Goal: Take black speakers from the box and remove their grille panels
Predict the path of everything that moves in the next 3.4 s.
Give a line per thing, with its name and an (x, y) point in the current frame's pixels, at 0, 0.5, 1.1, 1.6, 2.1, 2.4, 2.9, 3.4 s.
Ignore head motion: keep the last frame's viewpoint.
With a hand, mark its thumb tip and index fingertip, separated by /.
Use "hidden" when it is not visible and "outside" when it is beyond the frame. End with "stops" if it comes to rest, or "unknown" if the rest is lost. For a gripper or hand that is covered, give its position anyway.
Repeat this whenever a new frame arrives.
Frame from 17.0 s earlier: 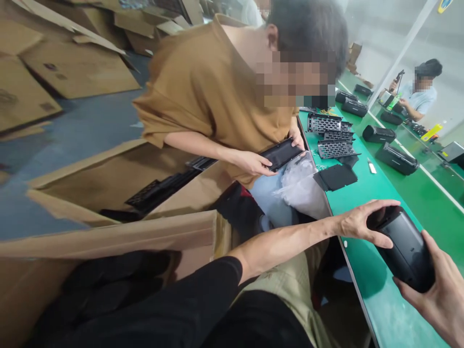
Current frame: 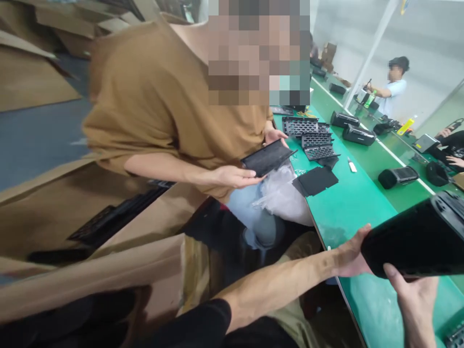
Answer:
black speaker: (415, 239) (397, 263) (401, 278) (407, 277) (406, 261) (411, 246) hidden hidden
curved black grille panel: (268, 158) (268, 158) (268, 158) (268, 158) (268, 158) (268, 158) (268, 158) (323, 206)
left hand: (370, 224)/(388, 236) (373, 258)/(374, 212) (382, 249)/(376, 222) (385, 254)/(372, 232) (388, 268)/(371, 231) (395, 287)/(386, 237) (300, 223)/(297, 245) (300, 205)/(305, 210)
right hand: (385, 259)/(409, 242) (394, 296)/(427, 250) (431, 292)/(426, 277) (432, 272)/(419, 271) (431, 262)/(428, 265) (419, 256)/(413, 247) unknown

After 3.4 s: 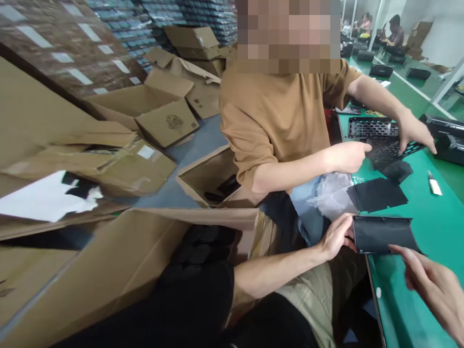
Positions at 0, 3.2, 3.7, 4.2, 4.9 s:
curved black grille panel: (384, 235) (423, 272) hidden hidden hidden
black speaker: hidden outside (455, 289) outside outside
left hand: (352, 217)/(357, 223) (409, 239)/(456, 282) (417, 240)/(458, 276) (434, 243)/(426, 231) (449, 281)/outside

